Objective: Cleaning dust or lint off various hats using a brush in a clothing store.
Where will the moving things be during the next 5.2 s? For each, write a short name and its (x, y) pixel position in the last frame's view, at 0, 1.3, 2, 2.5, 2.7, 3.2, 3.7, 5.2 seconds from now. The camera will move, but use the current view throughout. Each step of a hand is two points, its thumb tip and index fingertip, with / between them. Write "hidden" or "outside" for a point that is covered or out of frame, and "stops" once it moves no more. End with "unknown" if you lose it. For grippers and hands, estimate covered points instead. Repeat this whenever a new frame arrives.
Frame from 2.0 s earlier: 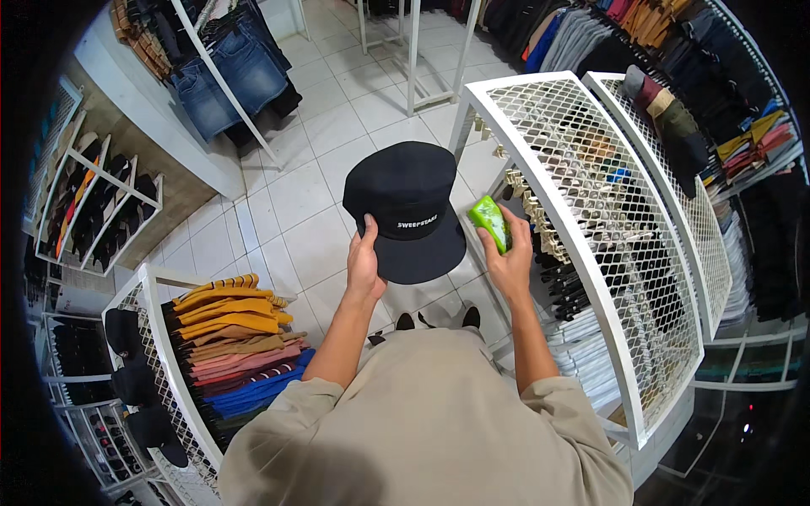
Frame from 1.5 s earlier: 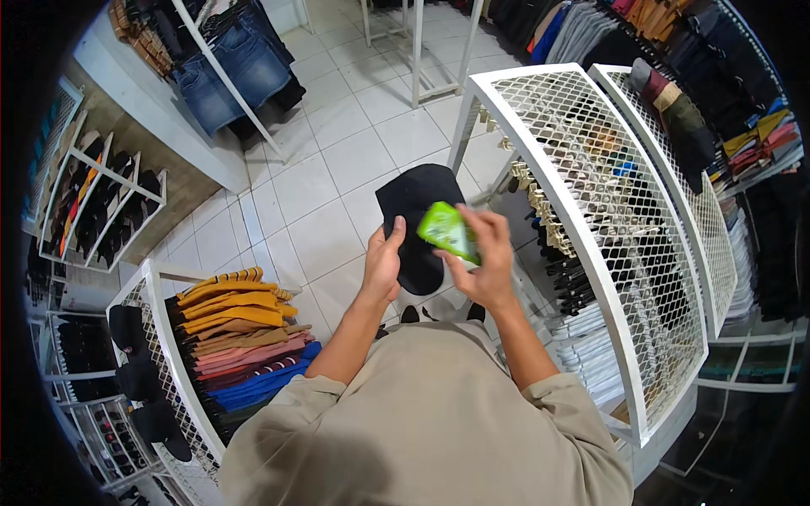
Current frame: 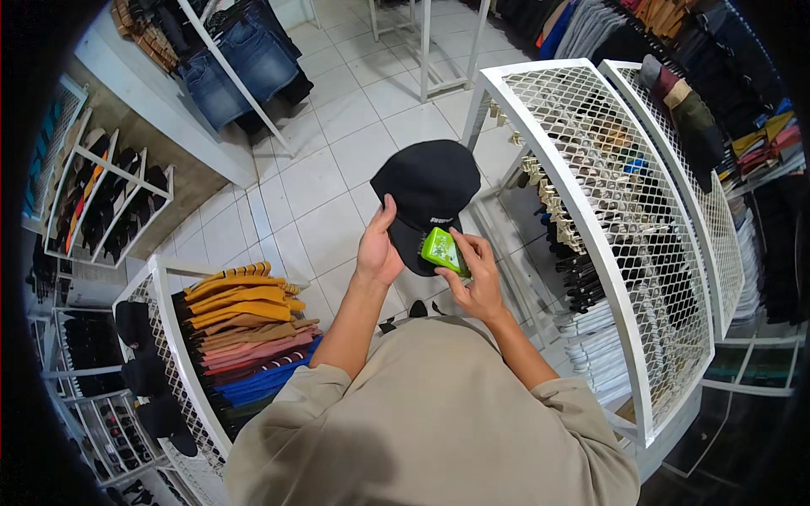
black cap with white lettering: (427, 200) (432, 221) (411, 221) (392, 147) (381, 81) (427, 33) (439, 22) (395, 190)
green cleaning brush: (444, 250) (488, 235) (427, 181) (433, 114) (450, 91) (470, 50) (484, 25) (367, 226)
left hand: (389, 194)/(416, 185) (394, 230)/(404, 210) (408, 228)/(411, 203) (386, 156)/(384, 140) (379, 104)/(376, 93) (413, 51)/(416, 44) (422, 13)/(442, 18) (393, 161)/(409, 188)
right hand: (435, 270)/(451, 229) (488, 231)/(480, 224) (431, 192)/(442, 152) (427, 125)/(443, 101) (449, 89)/(452, 80) (460, 54)/(478, 42) (469, 30)/(498, 21) (364, 217)/(373, 244)

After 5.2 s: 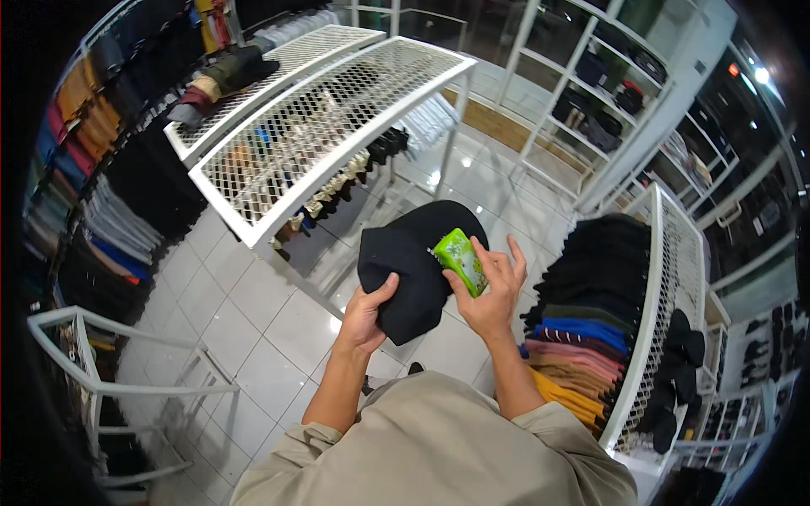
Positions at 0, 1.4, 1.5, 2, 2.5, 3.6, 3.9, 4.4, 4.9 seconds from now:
black cap with white lettering: (415, 266) (428, 276) (431, 251) (420, 274) (408, 255) (427, 291) (432, 285) (428, 275) (398, 263)
green cleaning brush: (461, 261) (444, 266) (429, 304) (450, 259) (412, 313) (449, 270) (471, 265) (442, 285) (475, 287)
left hand: (394, 275)/(402, 263) (407, 261)/(426, 276) (394, 252)/(417, 262) (387, 262)/(421, 261) (367, 263)/(401, 256) (397, 260)/(403, 291) (392, 263)/(401, 293) (395, 271)/(409, 290) (359, 265)/(385, 264)
right hand: (451, 275)/(475, 239) (435, 295)/(451, 250) (428, 317)/(435, 271) (435, 289)/(453, 245) (415, 324)/(417, 286) (452, 297)/(447, 250) (466, 291)/(466, 244) (449, 306)/(445, 263) (475, 294)/(480, 262)

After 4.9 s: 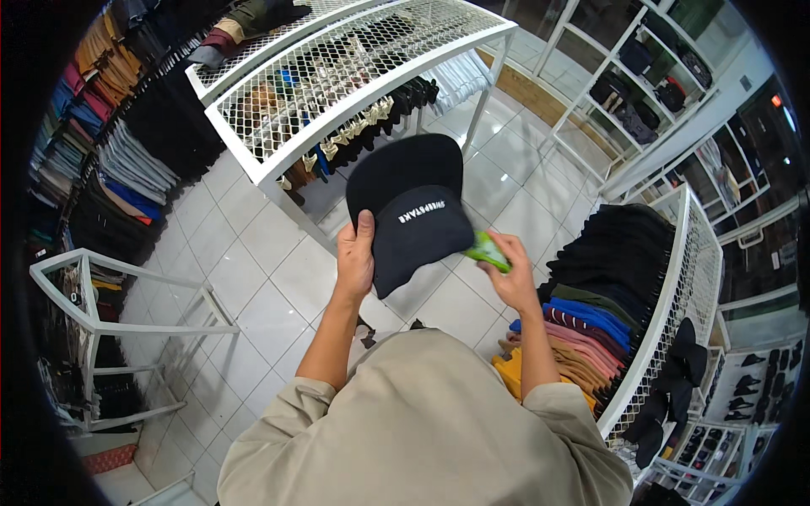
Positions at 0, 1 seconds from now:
black cap with white lettering: (409, 213) (425, 239)
green cleaning brush: (487, 250) (484, 220)
left hand: (366, 209)/(395, 212) (406, 241)/(407, 215)
right hand: (486, 258)/(496, 225) (477, 251)/(481, 201)

